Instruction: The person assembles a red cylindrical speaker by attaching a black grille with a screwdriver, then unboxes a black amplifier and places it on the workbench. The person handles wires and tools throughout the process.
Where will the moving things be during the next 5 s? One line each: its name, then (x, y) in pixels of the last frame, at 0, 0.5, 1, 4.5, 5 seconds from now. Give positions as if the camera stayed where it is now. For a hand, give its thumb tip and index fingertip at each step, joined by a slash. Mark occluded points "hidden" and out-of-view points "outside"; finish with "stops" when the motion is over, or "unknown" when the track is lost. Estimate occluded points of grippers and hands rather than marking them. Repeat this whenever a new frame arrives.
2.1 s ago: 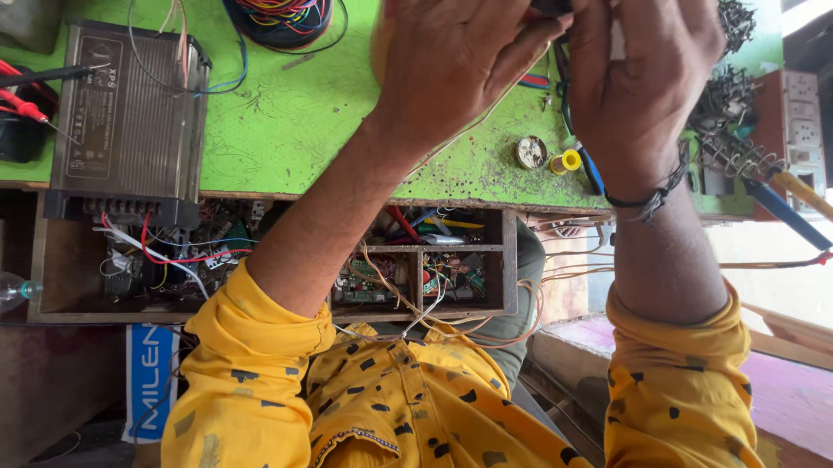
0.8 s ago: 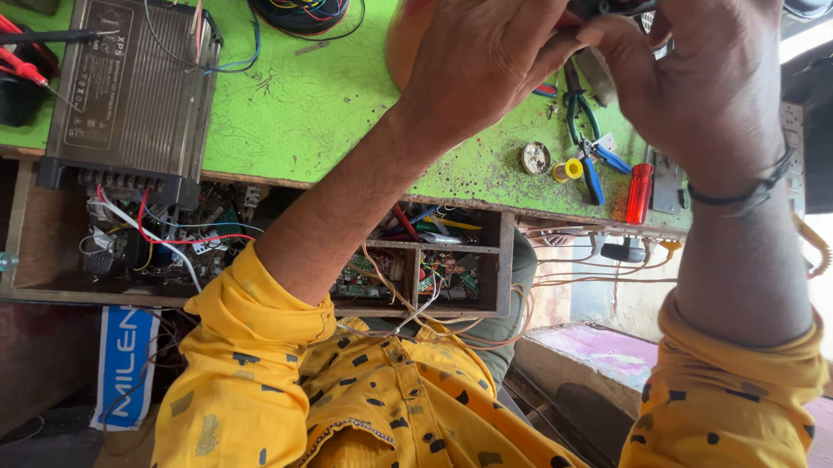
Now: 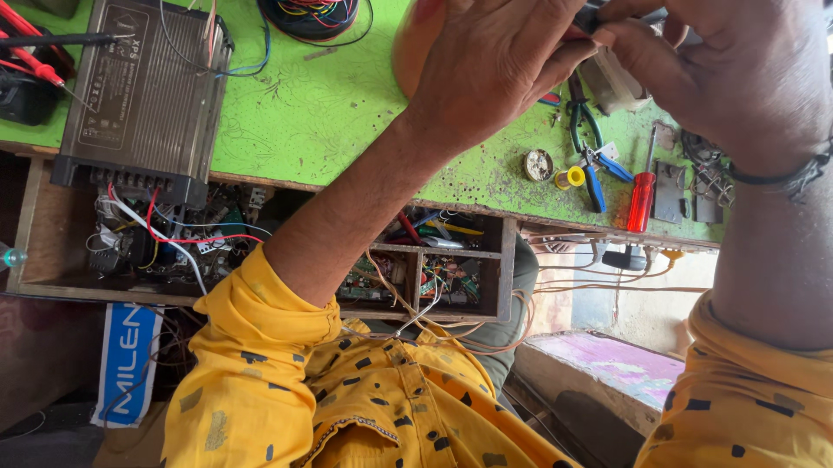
red cylindrical speaker: (422, 39) (460, 46) (493, 51) hidden (438, 101)
red-handled screwdriver: (643, 190) (643, 190) (643, 190) (551, 188) (558, 190)

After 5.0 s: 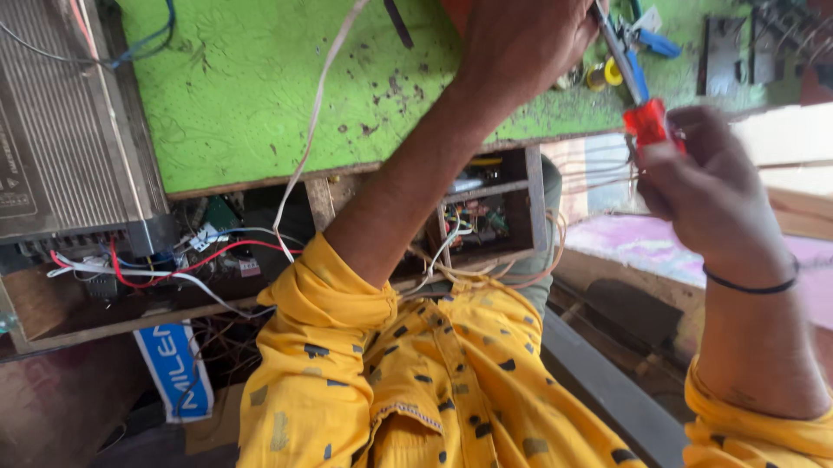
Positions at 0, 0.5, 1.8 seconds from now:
red cylindrical speaker: (456, 16) (448, 3) outside
red-handled screwdriver: (644, 107) (644, 101) (722, 1)
left hand: (602, 20)/(588, 3) (591, 19)/(577, 3) outside
right hand: (652, 145)/(654, 129) (643, 119)/(687, 101) (723, 25)/(747, 1)

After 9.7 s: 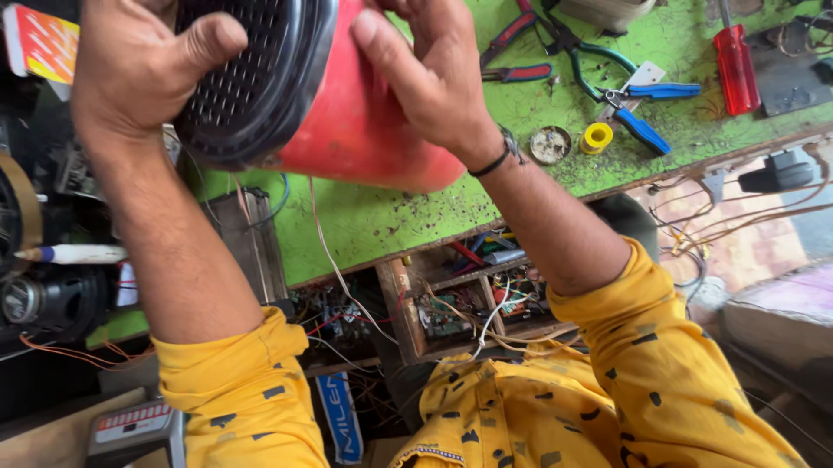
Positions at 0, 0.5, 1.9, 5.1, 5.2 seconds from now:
red cylindrical speaker: (349, 104) (348, 128) (333, 135) (362, 107) (358, 109)
round black speaker grille: (247, 75) (277, 90) (256, 49) (295, 8) (289, 11)
right hand: (366, 19)/outside (394, 2)/(403, 26) (318, 133)/outside unknown

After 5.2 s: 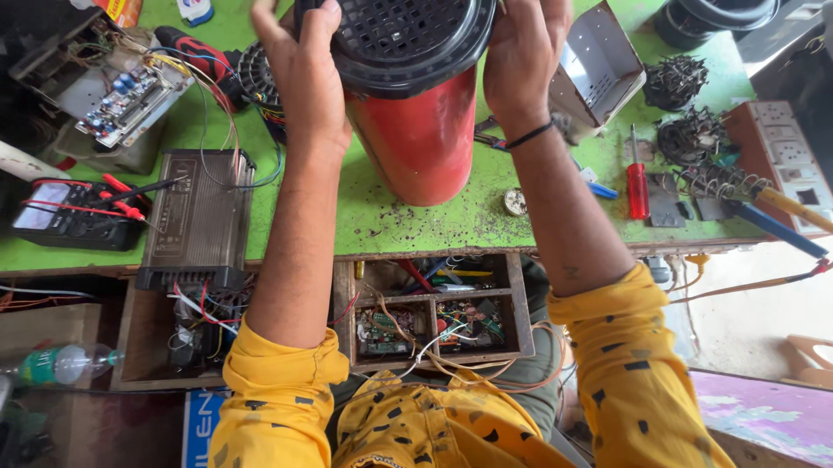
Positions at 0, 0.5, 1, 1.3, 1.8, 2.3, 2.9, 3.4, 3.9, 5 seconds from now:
round black speaker grille: (397, 29) (384, 5) (383, 20) (381, 25) (374, 31) (376, 30) stops
left hand: (328, 13)/outside outside (312, 19)/outside (302, 27)/outside (283, 22)/(305, 12) (293, 11)/(317, 12) (276, 27)/outside (294, 51)/(291, 24) (290, 50)/(287, 23) (268, 36)/outside
right hand: outside (479, 33)/outside (473, 30)/outside (470, 53)/outside (450, 36)/outside (458, 63)/outside (469, 43)/outside (471, 36)/outside (473, 61)/outside (453, 71)/(514, 6)

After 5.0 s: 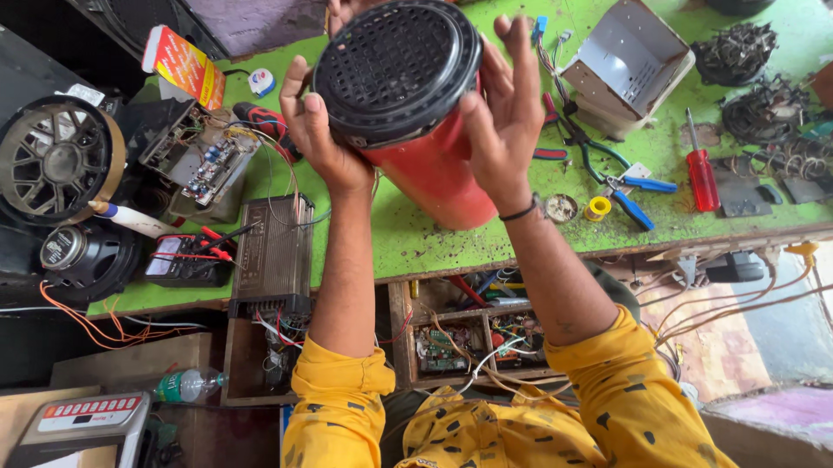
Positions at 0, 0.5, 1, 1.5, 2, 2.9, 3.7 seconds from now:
red cylindrical speaker: (427, 146) (428, 152) (431, 147) (433, 153) (445, 147) (475, 139) (476, 135)
round black speaker grille: (396, 70) (390, 80) (396, 83) (402, 84) (405, 87) (433, 97) (434, 90)
left hand: (308, 100)/(304, 61) (302, 114)/(306, 72) (312, 129)/(321, 95) (335, 124)/(333, 77) (333, 117)/(339, 69) (471, 108)/(484, 51) (468, 125)/(488, 56)
right hand: (465, 98)/(519, 27) (458, 98)/(496, 20) (457, 105)/(489, 28) (457, 101)/(494, 28) (441, 117)/(511, 41) (499, 119)/(505, 106) (482, 113)/(490, 99)

